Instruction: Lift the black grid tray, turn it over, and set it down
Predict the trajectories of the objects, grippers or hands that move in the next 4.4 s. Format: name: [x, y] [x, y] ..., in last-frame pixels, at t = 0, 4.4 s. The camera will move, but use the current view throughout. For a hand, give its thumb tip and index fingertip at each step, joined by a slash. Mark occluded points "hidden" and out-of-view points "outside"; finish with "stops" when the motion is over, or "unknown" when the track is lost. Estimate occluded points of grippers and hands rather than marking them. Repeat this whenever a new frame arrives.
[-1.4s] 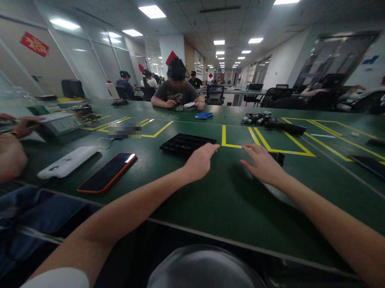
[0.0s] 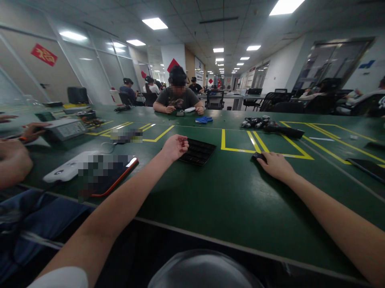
black grid tray: [192, 151] [229, 163]
left hand: [186, 138]/[186, 139] [212, 166]/[207, 159]
right hand: [257, 158]/[260, 155] [230, 173]/[222, 161]

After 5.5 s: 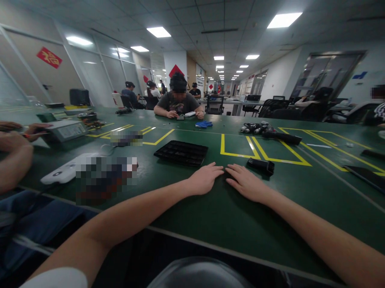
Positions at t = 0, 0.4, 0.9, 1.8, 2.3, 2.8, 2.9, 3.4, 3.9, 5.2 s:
black grid tray: [182, 153] [182, 153] [182, 153] [187, 153] [234, 175] stops
small black device: [260, 166] [260, 166] [260, 166] [249, 164] hidden hidden hidden hidden hidden hidden
left hand: [216, 178]/[224, 174] [235, 206]/[233, 204] [213, 172]/[211, 174] [190, 154]/[181, 155] [221, 177]/[217, 169] [222, 182]/[218, 172] [222, 178]/[217, 171] [198, 155]/[198, 154] [214, 169]/[212, 167] [214, 176]/[220, 174]
right hand: [228, 179]/[226, 168] [255, 161]/[257, 159] [254, 161]/[255, 160] [245, 168]/[247, 162] unknown

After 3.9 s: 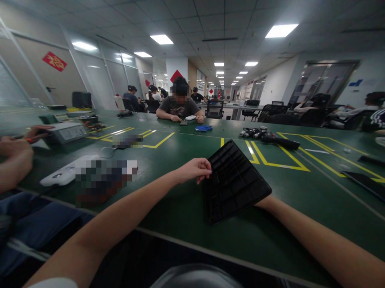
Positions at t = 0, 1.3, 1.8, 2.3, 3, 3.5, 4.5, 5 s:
black grid tray: [236, 181] [235, 180] [234, 179] [234, 179] [182, 156] [184, 156] [184, 156] [187, 158]
left hand: [213, 173]/[211, 171] [214, 180]/[219, 178] [211, 168]/[210, 167] [217, 181]/[213, 169] [191, 152]/[195, 149] [226, 198]/[230, 195] [184, 147]/[185, 149] [188, 159]/[178, 161]

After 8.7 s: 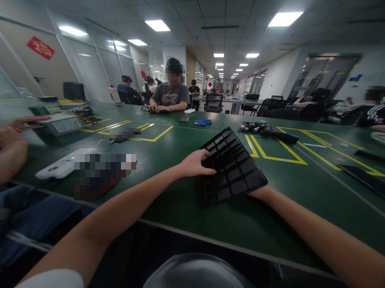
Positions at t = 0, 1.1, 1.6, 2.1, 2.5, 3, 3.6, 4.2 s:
black grid tray: [230, 167] [176, 149] [176, 149] [176, 149] [176, 149] [176, 149] [179, 149] [197, 148]
left hand: [214, 171]/[210, 157] [209, 171]/[222, 165] [215, 174]/[221, 172] [216, 174]/[210, 169] [206, 157]/[204, 161] [234, 175]/[230, 169] [183, 142]/[179, 143] [196, 149]/[186, 148]

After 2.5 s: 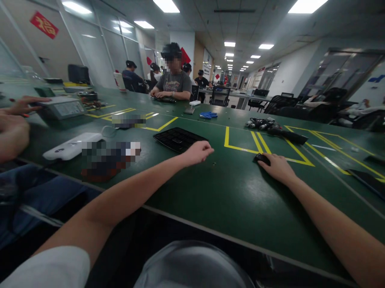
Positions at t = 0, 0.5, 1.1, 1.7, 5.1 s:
black grid tray: [179, 140] [179, 140] [183, 141] [202, 141] [250, 170]
left hand: [211, 151]/[208, 154] [238, 171]/[234, 165] [188, 134]/[183, 135] [201, 142]/[191, 141] [232, 171]/[224, 161]
right hand: [259, 161]/[262, 156] [257, 160]/[260, 154] [256, 160]/[260, 155] [253, 161]/[252, 154] unknown

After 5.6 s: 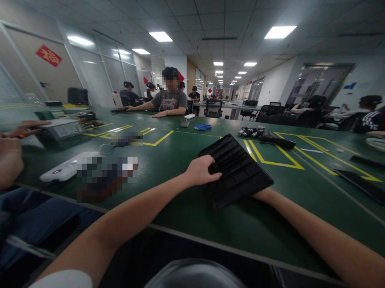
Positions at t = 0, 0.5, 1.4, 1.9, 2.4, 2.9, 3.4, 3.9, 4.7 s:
black grid tray: [235, 171] [175, 151] [176, 151] [176, 151] [176, 151] [176, 151] [176, 151] [175, 151] [233, 171]
left hand: [220, 173]/[214, 166] [178, 150]/[170, 152] [230, 196]/[231, 183] [246, 229]/[239, 211] [239, 204]/[246, 200] [210, 172]/[209, 172] [177, 143]/[175, 146] [179, 152]/[171, 152] [222, 175]/[219, 169]
right hand: [236, 177]/[231, 165] [256, 168]/[260, 156] [229, 178]/[224, 164] [225, 187]/[217, 197] [236, 169]/[225, 165] [259, 163]/[260, 162] [258, 163]/[258, 163] [252, 167]/[259, 165] [230, 181]/[225, 171]

